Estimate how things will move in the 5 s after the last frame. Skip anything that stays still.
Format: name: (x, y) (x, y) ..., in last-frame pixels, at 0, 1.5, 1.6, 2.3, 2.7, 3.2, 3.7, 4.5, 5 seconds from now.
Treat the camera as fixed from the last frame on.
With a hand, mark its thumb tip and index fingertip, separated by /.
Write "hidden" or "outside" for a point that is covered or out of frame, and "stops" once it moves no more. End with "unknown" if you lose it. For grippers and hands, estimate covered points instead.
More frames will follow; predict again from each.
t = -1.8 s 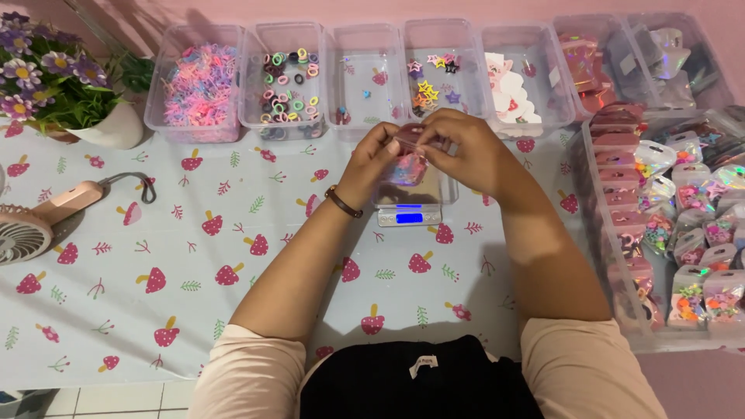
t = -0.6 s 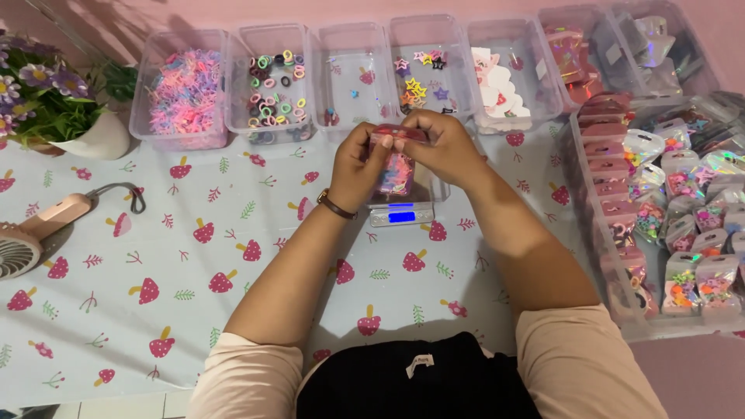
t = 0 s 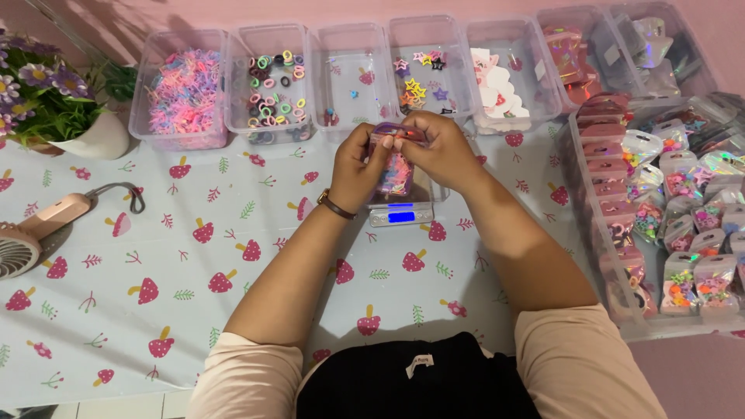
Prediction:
pink pouch filled with colorful elastics: (395, 165) (427, 130) (471, 122) (650, 275) (630, 261) (638, 278) (628, 285) stops
left hand: (388, 136)/(387, 143) (393, 150)/(386, 119) (381, 143)/(383, 119) (362, 130)/(372, 118) (359, 129)/(372, 118) (360, 129)/(373, 119) (357, 129)/(369, 120) (353, 131)/(370, 131) (343, 134)/(364, 140)
right hand: (400, 148)/(400, 144) (441, 125)/(445, 116) (484, 114)/(493, 104) (669, 276)/(662, 256) (646, 281)/(641, 245) (629, 263)/(652, 209) (655, 254)/(652, 215) (569, 63)/(561, 63) (581, 51)/(582, 57)

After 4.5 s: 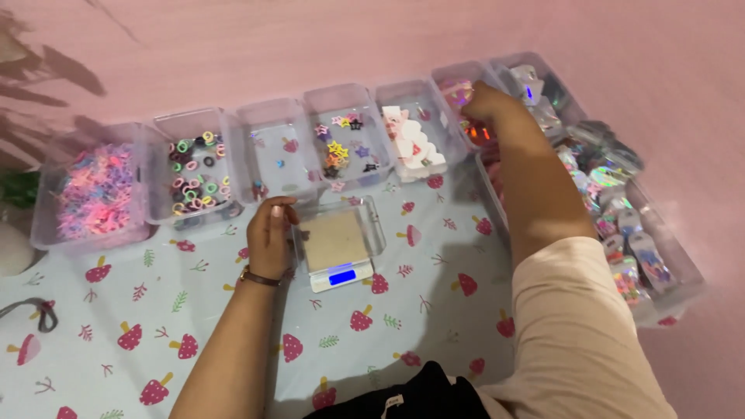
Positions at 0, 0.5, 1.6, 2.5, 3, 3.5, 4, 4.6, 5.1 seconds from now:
pink pouch with clear front: (460, 97) (458, 94) (328, 235) (317, 247) (322, 251) (321, 249) (321, 261) (313, 244) (309, 223)
left hand: (276, 207)/(294, 202) (266, 212)/(290, 211) (330, 235)/(337, 186) (322, 225)/(346, 205) (338, 253)/(351, 225) (332, 241)/(343, 212) (323, 232)/(329, 238) (313, 230)/(324, 229) (302, 215)/(307, 198)
right hand: (465, 111)/(459, 112) (476, 97)/(478, 102) (344, 216)/(344, 212) (329, 223)/(316, 221) (349, 240)/(323, 249) (335, 239)/(329, 244) (328, 227)/(327, 246) (338, 207)/(319, 208) (419, 139)/(408, 132)

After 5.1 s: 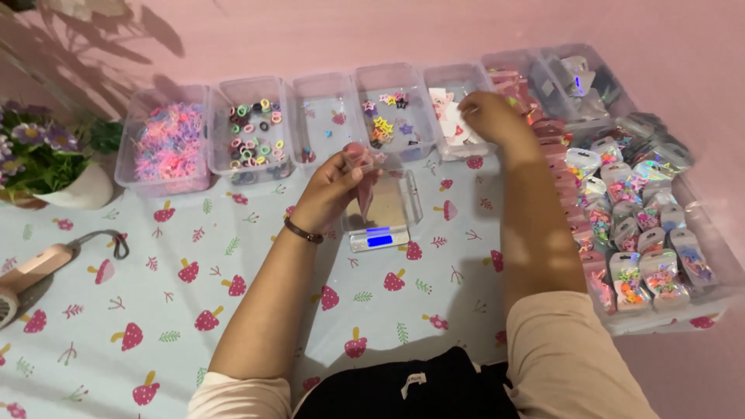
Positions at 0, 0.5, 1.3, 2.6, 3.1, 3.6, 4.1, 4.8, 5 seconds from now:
pink pouch with clear front: (364, 180) (359, 177) (357, 176) (356, 190) (359, 198) (354, 191) (354, 188) (320, 189) (277, 200)
white thank-you card: hidden hidden hidden (365, 147) (370, 178) (358, 188) (357, 189) (319, 195) (276, 206)
left hand: (360, 171)/(364, 158) (358, 168)/(357, 152) (355, 168)/(356, 154) (338, 161)/(378, 170) (356, 175)/(386, 176) (353, 166)/(380, 169) (347, 170)/(376, 165) (306, 161)/(341, 168) (257, 174)/(294, 179)
right hand: (470, 116)/(460, 109) (470, 113)/(455, 112) (455, 108)/(451, 98) (382, 139)/(378, 130) (382, 164)/(375, 159) (387, 168)/(365, 171) (378, 166)/(360, 163) (353, 158)/(336, 156) (307, 146)/(296, 146)

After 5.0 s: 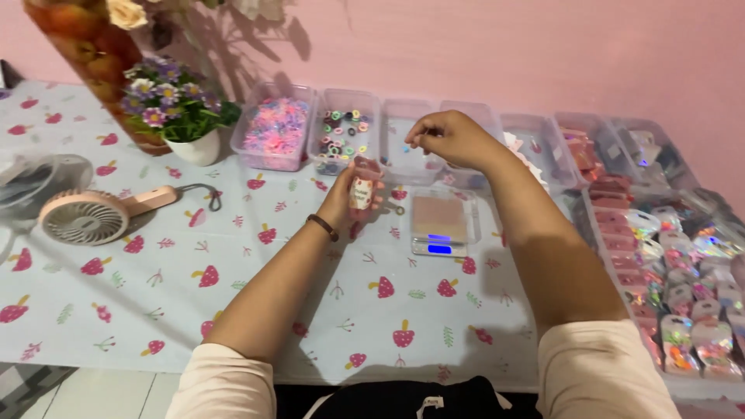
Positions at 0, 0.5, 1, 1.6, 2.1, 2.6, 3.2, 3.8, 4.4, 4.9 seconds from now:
pink pouch with clear front: (363, 190) (332, 192) stops
white thank-you card: (361, 194) (333, 196) (334, 198) (335, 197) (333, 194) (331, 194) (335, 195) (336, 191) (334, 198) (332, 197)
bunch of pastel mini elastics: hidden hidden hidden hidden (282, 107) (280, 107) (313, 94) (440, 162) (438, 209) (442, 205)
left hand: (355, 163)/(382, 175) (316, 168)/(349, 174) (321, 167)/(347, 173) (322, 167)/(350, 175) (318, 166)/(349, 174) (320, 164)/(344, 180) (324, 166)/(349, 176) (323, 164)/(349, 173) (325, 166)/(348, 178) (319, 169)/(346, 175)
right hand: (419, 143)/(409, 141) (314, 125)/(307, 124) (292, 146)/(277, 126) (294, 139)/(277, 128) (283, 113)/(275, 109) (278, 114)/(273, 109) (321, 97)/(317, 89) (447, 163)/(443, 159) (451, 205)/(442, 191) (450, 191)/(446, 184)

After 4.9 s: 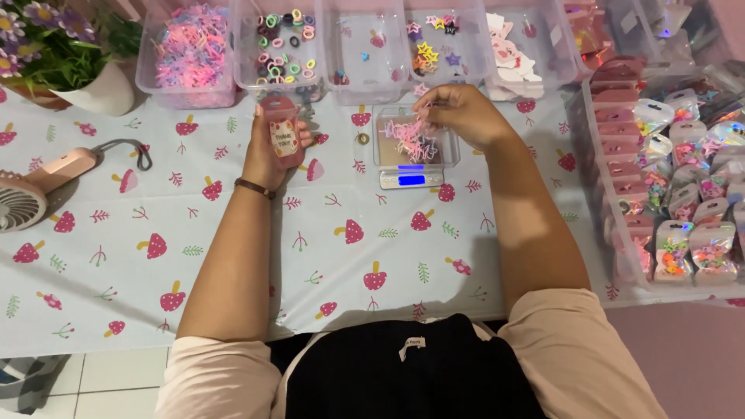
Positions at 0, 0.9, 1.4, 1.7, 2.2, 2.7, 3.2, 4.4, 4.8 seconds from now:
right hand: (424, 117)/(417, 108) (425, 121)/(413, 105) (426, 109)/(418, 99) (424, 112)/(415, 106) (420, 115)/(411, 102) (416, 106)/(413, 104) (417, 107)/(411, 105) (430, 92)/(421, 92) (434, 89)/(426, 89)

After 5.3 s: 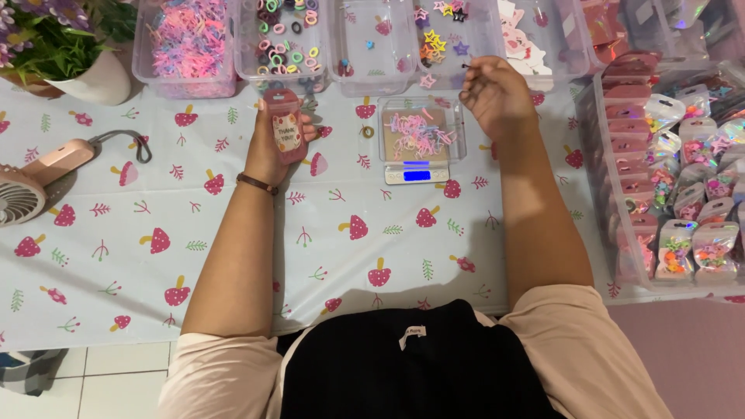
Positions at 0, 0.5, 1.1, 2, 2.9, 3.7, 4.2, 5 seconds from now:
pink pouch with clear front: (286, 126) (283, 125) (284, 125) (369, 79) (392, 91) (417, 124) (411, 116) (413, 113)
white thank-you card: (287, 132) (284, 131) (285, 131) (370, 89) (391, 99) hidden hidden hidden
bunch of pastel mini elastics: (419, 134) (419, 134) (419, 134) (415, 138) (425, 122) (427, 124) (428, 113) (423, 129)
left hand: (260, 100)/(300, 101) (256, 101)/(298, 100) (258, 103)/(298, 99) (358, 63)/(373, 53) (379, 73)/(401, 57) (430, 134)/(435, 123) (420, 119)/(423, 119) (421, 119)/(430, 106)
right hand: (484, 70)/(477, 64) (598, 76)/(564, 88) (646, 73)/(607, 75) (435, 138)/(414, 129) (435, 119)/(426, 104) (437, 128)/(433, 131) (445, 103)/(423, 102) (452, 110)/(420, 101)

